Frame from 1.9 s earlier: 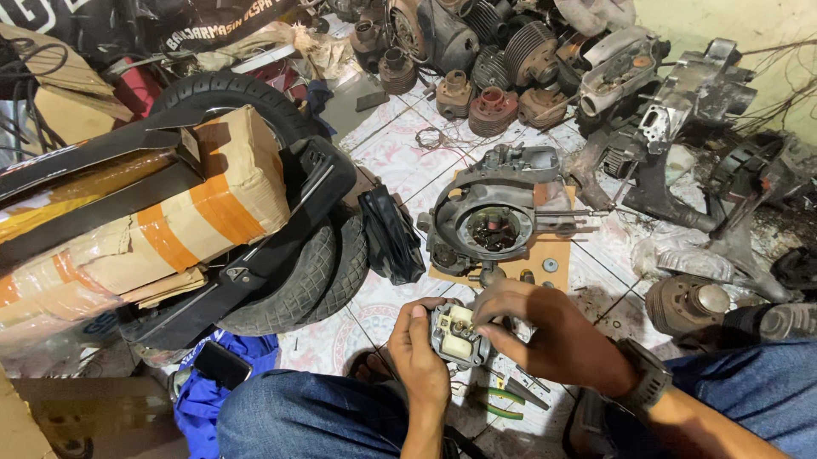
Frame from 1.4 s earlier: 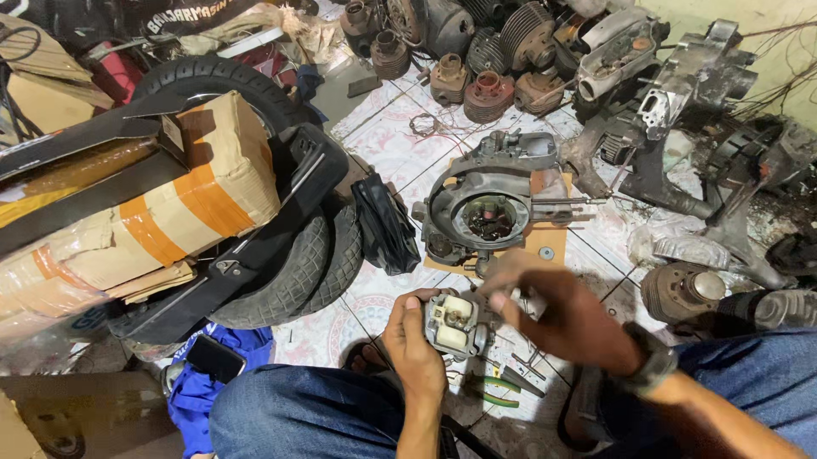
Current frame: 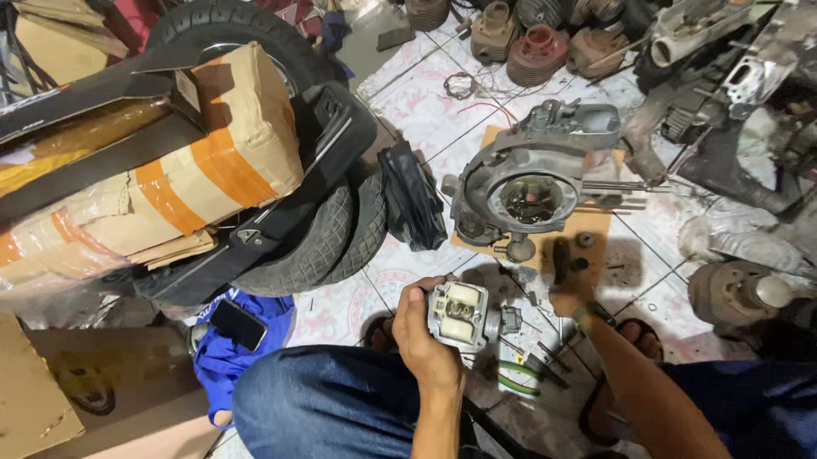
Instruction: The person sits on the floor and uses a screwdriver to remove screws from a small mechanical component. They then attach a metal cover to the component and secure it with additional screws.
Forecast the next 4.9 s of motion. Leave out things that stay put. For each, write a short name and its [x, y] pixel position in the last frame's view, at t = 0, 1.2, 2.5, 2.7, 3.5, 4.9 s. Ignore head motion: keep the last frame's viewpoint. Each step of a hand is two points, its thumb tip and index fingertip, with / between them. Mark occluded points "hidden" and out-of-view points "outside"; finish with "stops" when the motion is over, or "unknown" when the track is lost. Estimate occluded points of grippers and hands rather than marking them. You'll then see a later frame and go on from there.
carburetor body with cream floats: [461, 315] [511, 331] [515, 334] stops
screwdriver with gray and orange handle: [562, 274] [757, 251] [707, 281] [687, 290] [722, 328] [741, 350]
left hand: [413, 295]/[443, 285] [468, 290]/[500, 291] [475, 289]/[507, 295] stops
right hand: [558, 303]/[559, 302] [629, 273]/[624, 249] [604, 304]/[600, 277] [587, 311]/[585, 282] [570, 333]/[569, 315] [582, 341]/[572, 313]

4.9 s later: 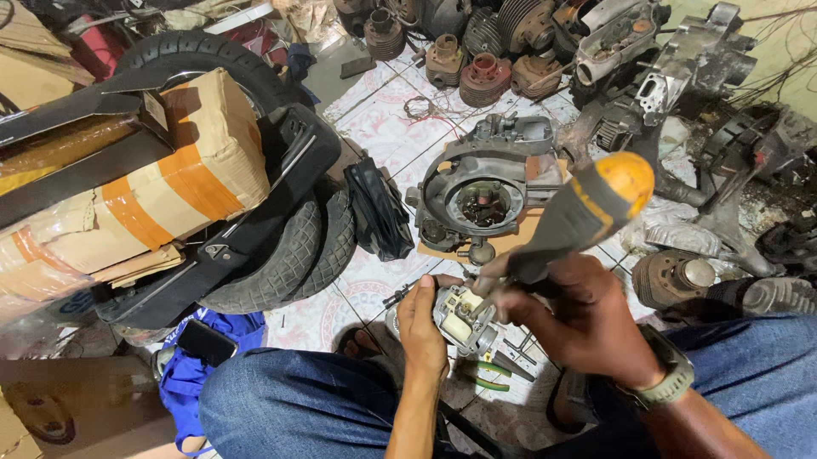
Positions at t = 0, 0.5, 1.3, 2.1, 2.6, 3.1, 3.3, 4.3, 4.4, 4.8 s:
screwdriver with gray and orange handle: [546, 244] [531, 243] [537, 246] [549, 257] [550, 269] [550, 270] [557, 271] [553, 269] [554, 271] [566, 263]
left hand: [427, 279]/[457, 283] [428, 280]/[461, 286] [428, 280]/[460, 287] [432, 281]/[465, 288] [425, 284]/[454, 287] [420, 285]/[451, 286] [419, 286]/[450, 287] [415, 288]/[447, 287] [413, 289]/[445, 286] [411, 292]/[441, 288]
right hand: [501, 300]/[493, 278] [507, 296]/[497, 292] [505, 294]/[519, 311] [534, 303]/[525, 265] [524, 309]/[520, 268] [533, 306]/[526, 282] [528, 301]/[522, 288] [520, 306]/[517, 282] [518, 306]/[521, 280] [520, 293]/[530, 262]

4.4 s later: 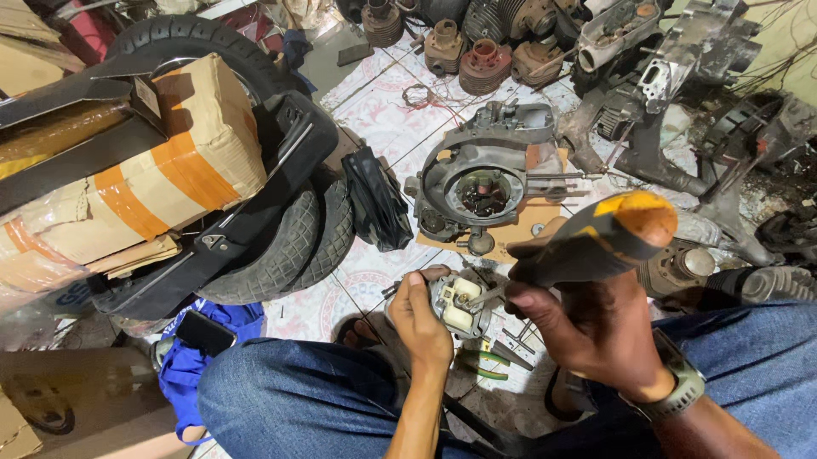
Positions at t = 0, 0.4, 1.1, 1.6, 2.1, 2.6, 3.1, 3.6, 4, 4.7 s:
carburetor body with cream floats: [461, 306] [461, 304] [438, 290] [412, 275] [410, 276] [421, 279] [421, 277] [423, 283] [419, 289] [388, 279]
screwdriver with gray and orange handle: [558, 258] [570, 250] [640, 178] [535, 247] [516, 279] [522, 286] stops
small round dark metal cap: hidden hidden hidden hidden [536, 251] [537, 251] [540, 251] [546, 236] [553, 236] [536, 260]
left hand: [413, 277]/[445, 274] [411, 280]/[441, 276] [386, 276]/[415, 268] [367, 264]/[395, 250] [365, 263]/[393, 253] [376, 265]/[403, 255] [382, 262]/[404, 254] [380, 269]/[405, 257] [370, 274]/[399, 262] [342, 275]/[369, 254]
right hand: [520, 293]/[524, 267] [523, 281]/[533, 249] [599, 199]/[583, 188] [525, 249]/[536, 253] [509, 280]/[523, 275] [542, 259]/[544, 249] [548, 253]/[542, 246] [564, 231]/[566, 235] [570, 231]/[575, 235] [541, 258]/[545, 257]

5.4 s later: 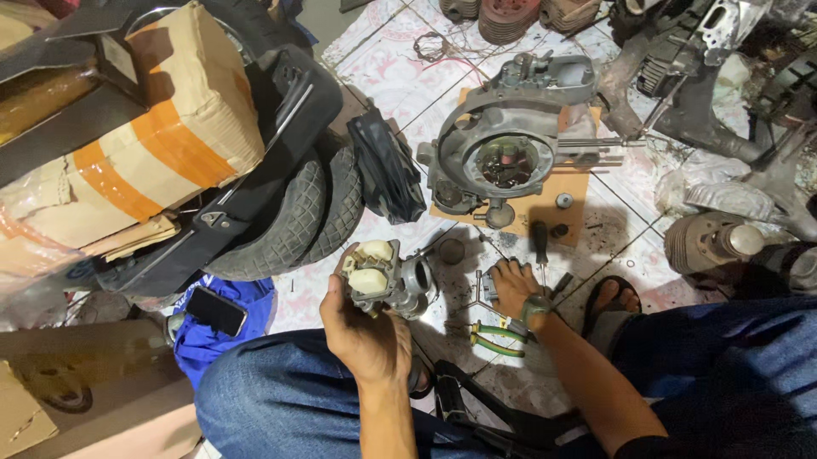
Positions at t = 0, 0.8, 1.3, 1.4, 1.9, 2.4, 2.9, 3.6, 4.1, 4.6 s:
carburetor body with cream floats: [382, 277] [435, 274] [472, 297] [474, 297] [481, 297] [477, 300] [477, 303] [480, 295] [495, 300] [500, 303]
gray metal float bowl cover: [489, 289] [538, 212] [567, 241] [568, 242] [553, 262] [536, 276] [530, 277] [522, 274] [516, 264] [512, 255]
left hand: [333, 283]/[359, 247] [427, 317]/[399, 247] [476, 345]/[431, 262] [481, 343]/[434, 263] [505, 339]/[451, 264] [514, 337]/[458, 268] [520, 338]/[465, 266] [514, 327]/[465, 251] [485, 294]/[475, 256] [474, 280]/[477, 257]
right hand: [493, 306]/[492, 271] [524, 254]/[543, 178] [566, 291]/[576, 191] [571, 295]/[585, 197] [562, 307]/[548, 218] [549, 313]/[533, 236] [551, 313]/[526, 241] [549, 317]/[530, 236] [541, 286]/[518, 230] [536, 270]/[520, 225]

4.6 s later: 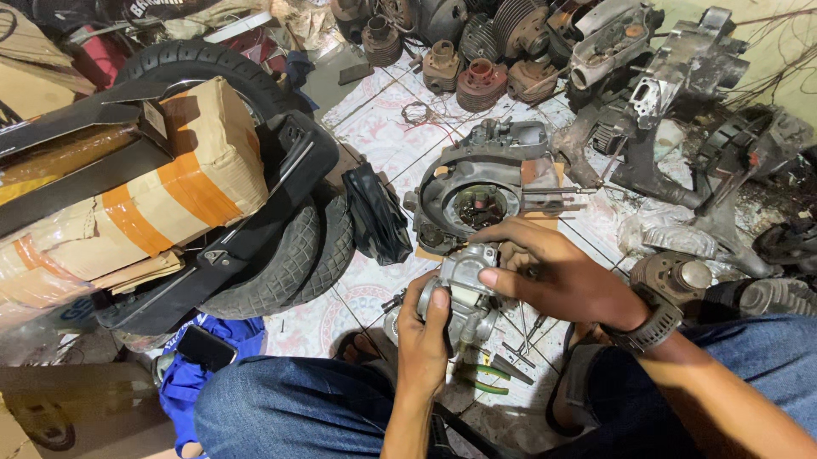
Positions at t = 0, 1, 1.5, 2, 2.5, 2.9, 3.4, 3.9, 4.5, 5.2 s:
carburetor body with cream floats: [465, 314] [465, 314] [464, 315] [451, 304] [448, 305] [450, 307] [444, 309] [403, 290] [400, 278] [410, 276]
gray metal float bowl cover: [470, 269] [471, 266] [467, 271] [472, 276] [473, 282] [470, 280] [465, 286] [410, 264] [403, 263] [412, 261]
left hand: [441, 292]/[445, 276] [439, 284]/[455, 274] [433, 283]/[454, 274] [476, 309]/[439, 272] [488, 317]/[436, 269] [488, 314]/[431, 267] [484, 317]/[435, 267] [425, 291]/[384, 261] [417, 282]/[378, 264] [422, 281]/[388, 260]
right hand: [485, 277]/[474, 244] [481, 267]/[471, 250] [475, 274]/[469, 253] [490, 291]/[468, 250] [498, 304]/[470, 263] [502, 299]/[472, 264] [494, 307]/[458, 263] [547, 231]/[540, 231] [503, 264]/[503, 256] [500, 261]/[503, 251]

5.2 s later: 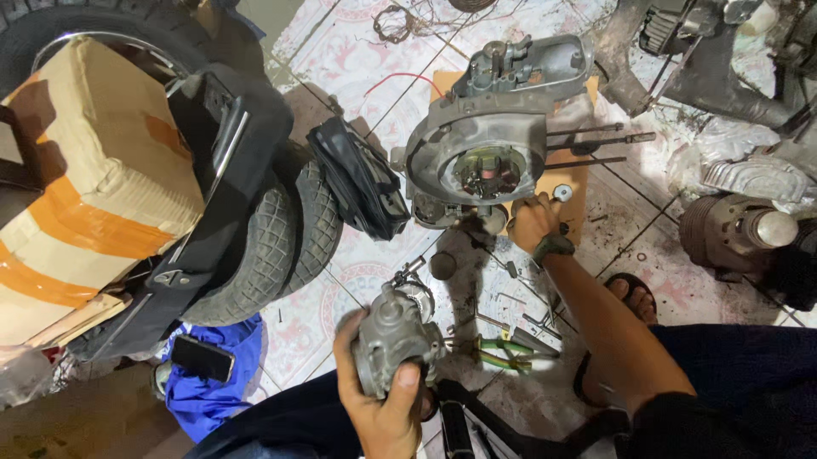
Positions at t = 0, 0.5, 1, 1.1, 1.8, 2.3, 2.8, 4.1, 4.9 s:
carburetor body with cream floats: [396, 353] [413, 404] [424, 425] [433, 440] [456, 430] [458, 431] [453, 431] outside outside
gray metal float bowl cover: [397, 328] [411, 372] [426, 392] [435, 407] [459, 401] [463, 402] [456, 402] [535, 447] [527, 454]
left hand: [412, 374]/[365, 319] [418, 428]/[383, 349] [426, 450]/[397, 361] outside/[405, 366] [470, 458]/[434, 374] outside/[434, 376] outside/[425, 375] outside/[484, 418] outside/[473, 421]
right hand: [516, 226]/[519, 213] [544, 252]/[536, 247] outside outside outside outside outside outside outside

